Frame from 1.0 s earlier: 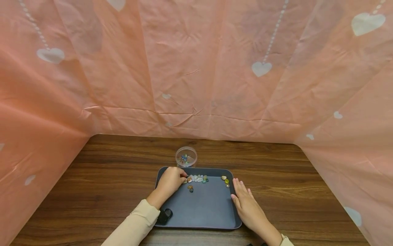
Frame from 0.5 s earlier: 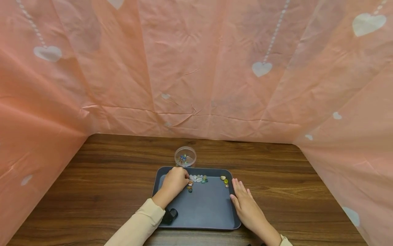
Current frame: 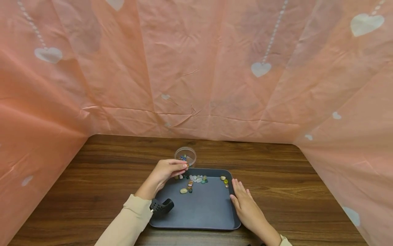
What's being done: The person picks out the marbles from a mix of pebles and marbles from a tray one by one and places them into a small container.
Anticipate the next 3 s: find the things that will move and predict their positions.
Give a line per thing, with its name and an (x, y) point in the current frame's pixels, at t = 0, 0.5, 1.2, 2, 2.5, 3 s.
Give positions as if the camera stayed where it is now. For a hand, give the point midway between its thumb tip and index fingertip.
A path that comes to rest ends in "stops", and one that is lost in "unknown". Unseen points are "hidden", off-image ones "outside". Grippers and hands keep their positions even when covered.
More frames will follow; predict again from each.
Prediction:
small glass marble: (187, 168) (181, 154) (186, 159) hidden hidden hidden
left hand: (190, 165) (183, 151) (191, 157) (187, 155) (164, 160) (148, 165)

